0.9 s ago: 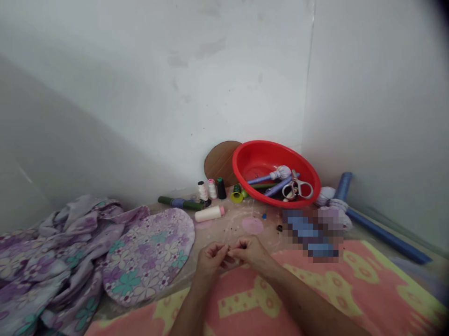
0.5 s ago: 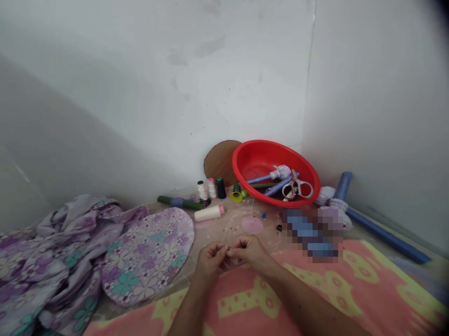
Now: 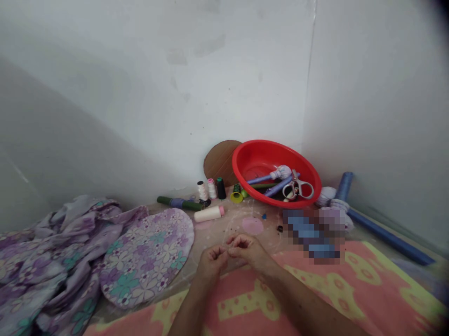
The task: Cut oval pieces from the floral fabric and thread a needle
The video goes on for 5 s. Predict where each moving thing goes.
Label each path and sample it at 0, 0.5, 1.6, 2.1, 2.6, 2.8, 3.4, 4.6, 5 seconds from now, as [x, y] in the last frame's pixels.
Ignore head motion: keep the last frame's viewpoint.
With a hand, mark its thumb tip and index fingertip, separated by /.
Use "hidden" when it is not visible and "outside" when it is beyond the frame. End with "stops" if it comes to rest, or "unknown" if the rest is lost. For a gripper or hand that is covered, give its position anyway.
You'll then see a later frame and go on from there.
small black cap-like piece: [280, 229] [280, 229] [280, 229] [280, 229] [280, 229] [280, 229] [280, 229] [246, 231] [231, 245]
left hand: [232, 251]/[226, 261] [230, 251]/[226, 259] [220, 246]/[219, 254] [221, 246]/[218, 255] [220, 245]/[219, 253] [219, 245]/[218, 253] [218, 244]/[214, 253] [221, 245]/[220, 238] [234, 252]/[229, 240]
right hand: [230, 252]/[235, 252] [231, 246]/[238, 245] [234, 245]/[232, 246] [235, 246]/[232, 246] [234, 257]/[232, 260] [234, 254]/[234, 261] [235, 251]/[237, 258] [248, 228]/[246, 226] [235, 242]/[236, 245]

